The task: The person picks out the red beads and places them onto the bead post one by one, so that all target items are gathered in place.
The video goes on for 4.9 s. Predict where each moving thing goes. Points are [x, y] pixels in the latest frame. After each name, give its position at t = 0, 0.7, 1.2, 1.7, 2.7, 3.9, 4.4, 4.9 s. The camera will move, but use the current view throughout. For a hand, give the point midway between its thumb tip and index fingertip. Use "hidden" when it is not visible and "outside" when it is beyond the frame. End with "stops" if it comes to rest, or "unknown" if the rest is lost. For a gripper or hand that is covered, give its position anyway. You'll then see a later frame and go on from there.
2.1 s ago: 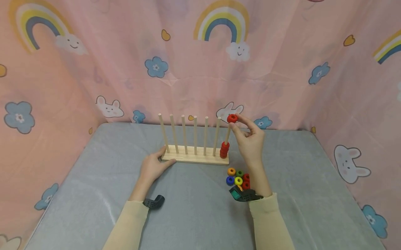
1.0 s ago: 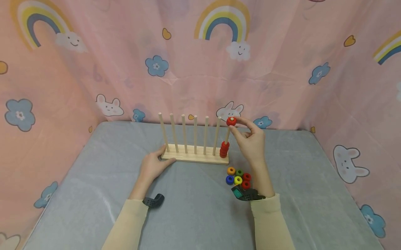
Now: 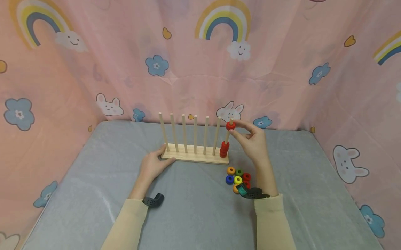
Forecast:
red wooden bead: [231, 126] [226, 142] stops
right hand: [236, 125] [238, 125] [238, 126] [241, 129] [255, 165] [252, 176] stops

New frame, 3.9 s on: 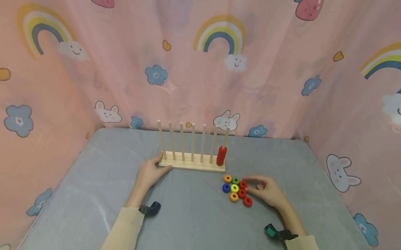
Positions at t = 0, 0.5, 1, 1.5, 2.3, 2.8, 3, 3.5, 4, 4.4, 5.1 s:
red wooden bead: [243, 185] [243, 185] [243, 185] [243, 185] [244, 184] [243, 184] [243, 184] [244, 183] [244, 181] [243, 179] [245, 170]
right hand: [249, 183] [248, 185] [248, 185] [248, 185] [248, 185] [248, 184] [248, 184] [248, 183] [248, 182] [248, 180] [250, 171]

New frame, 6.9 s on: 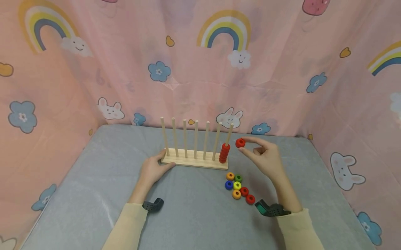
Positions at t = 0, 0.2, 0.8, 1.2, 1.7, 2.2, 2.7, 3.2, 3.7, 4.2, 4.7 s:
red wooden bead: [240, 143] [239, 140] [237, 130] [236, 126] [235, 123] [232, 125] [232, 126] [232, 127] [232, 127] [227, 143] [227, 143]
right hand: [246, 144] [245, 140] [243, 131] [242, 127] [240, 124] [237, 125] [237, 127] [237, 127] [236, 128] [237, 128] [238, 132]

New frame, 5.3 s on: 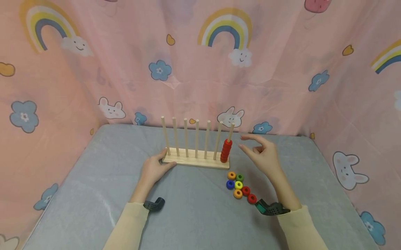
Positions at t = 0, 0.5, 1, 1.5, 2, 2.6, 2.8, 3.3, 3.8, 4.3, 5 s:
red wooden bead: [252, 199] [252, 199] [252, 199] [252, 199] [252, 199] [252, 199] [252, 199] [254, 196] [256, 192] [256, 191] [254, 183]
right hand: [245, 141] [251, 160] [259, 182] [259, 193] [258, 197] [256, 199] [256, 199] [258, 196] [259, 191] [259, 191] [257, 183]

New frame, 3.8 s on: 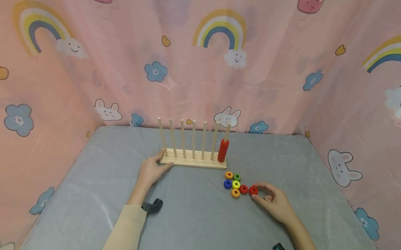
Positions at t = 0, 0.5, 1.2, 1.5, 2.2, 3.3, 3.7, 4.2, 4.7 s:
red wooden bead: [253, 191] [253, 190] [251, 182] [250, 177] [248, 169] [240, 160] [237, 154] [235, 148] [233, 142]
right hand: [256, 190] [256, 190] [254, 182] [253, 178] [251, 169] [244, 161] [242, 155] [239, 149] [237, 142]

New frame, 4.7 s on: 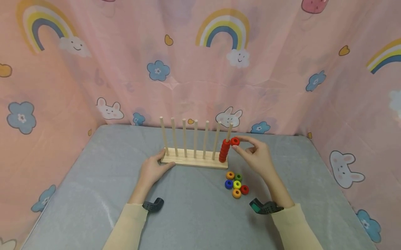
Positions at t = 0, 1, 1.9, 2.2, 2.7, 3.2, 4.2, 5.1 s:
red wooden bead: [235, 142] [237, 125] [233, 121] [232, 123] [231, 126] [231, 126] [232, 126] [227, 139]
right hand: [239, 142] [241, 127] [237, 123] [235, 124] [235, 126] [235, 127] stops

